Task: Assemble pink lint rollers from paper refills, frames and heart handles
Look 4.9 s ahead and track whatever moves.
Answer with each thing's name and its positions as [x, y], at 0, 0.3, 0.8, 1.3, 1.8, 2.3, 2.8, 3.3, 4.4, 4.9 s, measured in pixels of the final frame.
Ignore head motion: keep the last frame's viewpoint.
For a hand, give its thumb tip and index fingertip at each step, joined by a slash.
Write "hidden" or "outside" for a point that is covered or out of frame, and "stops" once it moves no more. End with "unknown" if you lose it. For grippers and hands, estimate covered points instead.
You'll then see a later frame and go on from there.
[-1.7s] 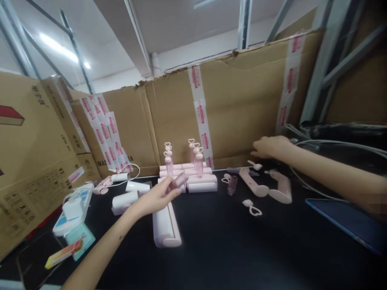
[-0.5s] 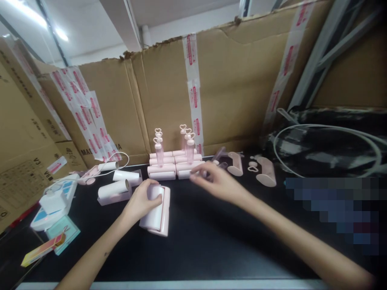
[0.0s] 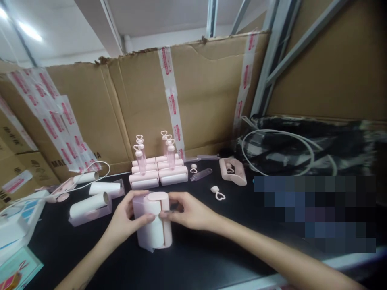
white paper refill roll: [154, 226] [166, 184] [140, 242] [130, 237] [135, 230] [153, 220] [172, 204] [170, 215] [114, 191] [120, 188]
pink roller frame: [166, 220] [181, 180] [160, 230] [144, 224] [150, 213] [166, 207] [178, 187] [189, 165] [219, 172] [219, 172]
clear purple roller cover: [140, 219] [145, 202] [131, 219] stops
slim purple prying tool: [183, 182] [183, 186] [182, 193] [161, 207] [166, 213] [168, 191] [173, 173] hidden [166, 166] [130, 148]
left hand: [190, 210]/[185, 190] [184, 199]/[176, 182] [213, 204]/[209, 191] [195, 195]/[189, 189] [201, 195]/[195, 187] [209, 179]/[200, 174] [209, 185]/[200, 177] [218, 189]/[212, 182] [187, 183]/[196, 181] [189, 177]/[194, 178]
right hand: [200, 209]/[198, 204] [220, 172]/[213, 161] [215, 189]/[210, 177] [213, 200]/[200, 191] [209, 201]/[198, 182] [214, 184]/[210, 162] [216, 178]/[209, 169] [232, 169]/[230, 165] [206, 163]/[205, 158] [168, 135]/[172, 130]

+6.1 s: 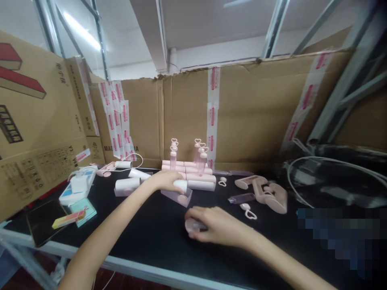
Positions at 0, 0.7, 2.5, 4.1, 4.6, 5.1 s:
white paper refill roll: [177, 186] [185, 197] [146, 169] stops
clear purple roller cover: [178, 197] [187, 204] [147, 176] stops
white paper refill roll: [201, 185] [201, 185] [194, 217] hidden hidden [183, 175]
pink roller frame: [201, 178] [201, 178] [192, 205] hidden hidden [183, 173]
clear purple roller cover: hidden hidden [202, 221] hidden hidden [181, 173]
slim purple prying tool: [197, 226] [218, 184] [218, 169] hidden hidden hidden
translucent pink handle: [202, 166] [202, 166] [191, 187] hidden hidden [200, 195]
left hand: [222, 190]/[223, 178] [224, 212]/[229, 187] [244, 186]/[244, 177] unknown
right hand: [231, 226]/[225, 217] [246, 179]/[243, 179] [248, 174]/[246, 182] unknown

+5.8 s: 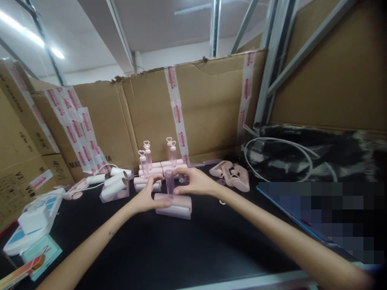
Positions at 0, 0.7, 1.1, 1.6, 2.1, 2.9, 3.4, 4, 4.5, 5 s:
white paper refill roll: [174, 212] [200, 170] [144, 226] [125, 239] [104, 252] [155, 224] [153, 219] [194, 164] [182, 169] [150, 187]
pink roller frame: [173, 201] [208, 160] [159, 227] [140, 239] [123, 251] [165, 215] [163, 211] [207, 161] [221, 170] [221, 170]
clear purple roller cover: [174, 215] [167, 208] [145, 203] stops
slim purple prying tool: hidden [257, 153] [203, 222] [224, 194] [234, 181] [201, 214] [200, 229] hidden hidden [166, 183]
translucent pink handle: [170, 184] [229, 161] [178, 220] hidden hidden hidden hidden hidden hidden hidden
left hand: [210, 201]/[206, 177] [203, 210]/[201, 195] [195, 188]/[207, 203] unknown
right hand: [211, 191]/[211, 178] [276, 142]/[267, 148] [230, 227]/[217, 208] [216, 222]/[218, 231] [259, 183]/[267, 175] [228, 201]/[222, 207] [220, 206]/[203, 200] [250, 164]/[241, 154] [260, 153]/[253, 149] [198, 178]/[199, 177]

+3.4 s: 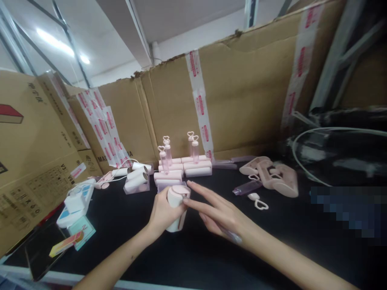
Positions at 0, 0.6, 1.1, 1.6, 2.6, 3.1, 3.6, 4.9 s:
white paper refill roll: [175, 211] [213, 160] [201, 165] [173, 180] [154, 170] [169, 166] [168, 165] [173, 184]
pink roller frame: [184, 205] [228, 158] [246, 167] stops
slim purple prying tool: [221, 228] hidden hidden [186, 178] [179, 152] [175, 136] hidden hidden
left hand: [226, 197]/[221, 189] [275, 146]/[270, 147] [267, 158]/[254, 153] [216, 178]/[212, 172] [201, 165]/[195, 161] [219, 152]/[213, 151] [214, 147]/[209, 146] [220, 193]/[217, 177]
right hand: [243, 207]/[224, 199] [281, 163]/[270, 150] [297, 149]/[286, 144] [218, 175]/[219, 174] [222, 154]/[216, 155] [215, 119]/[209, 122] [209, 168]/[212, 144] unknown

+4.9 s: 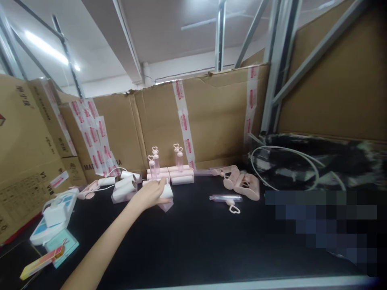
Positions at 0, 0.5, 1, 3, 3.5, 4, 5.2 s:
white paper refill roll: [162, 191] [169, 192] [148, 208] [132, 196] stops
clear purple roller cover: [164, 204] [165, 202] [151, 216] [119, 211] stops
white paper refill roll: hidden hidden [156, 194] hidden hidden [185, 208] [159, 214]
pink roller frame: [159, 184] [159, 184] [159, 184] hidden hidden [181, 200] [170, 215]
clear purple roller cover: hidden hidden hidden hidden hidden [196, 200] [170, 193]
translucent pink handle: [153, 171] [153, 171] [153, 171] hidden hidden [178, 182] [193, 209]
left hand: [207, 197]/[205, 183] [211, 199]/[207, 186] [190, 211]/[194, 191] unknown

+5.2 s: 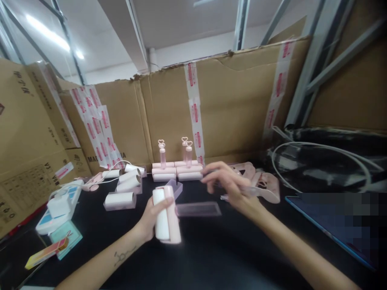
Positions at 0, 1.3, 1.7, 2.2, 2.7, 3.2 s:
white paper refill roll: [161, 215] [189, 189] [191, 183] [174, 185] [165, 182] [165, 172]
pink roller frame: [173, 215] [196, 189] [202, 188] [205, 187] stops
slim purple prying tool: [248, 191] [216, 197] [211, 193] [234, 182] [209, 193] [199, 146]
left hand: [213, 195]/[210, 198] [239, 178]/[232, 171] [241, 169]/[237, 169] [227, 183]/[216, 174] [211, 182]/[207, 174] [211, 181]/[218, 182]
right hand: [259, 175]/[240, 177] [247, 182]/[233, 168] [245, 179]/[238, 171] [258, 166]/[246, 172] [231, 181]/[229, 183] [230, 137]/[233, 148]

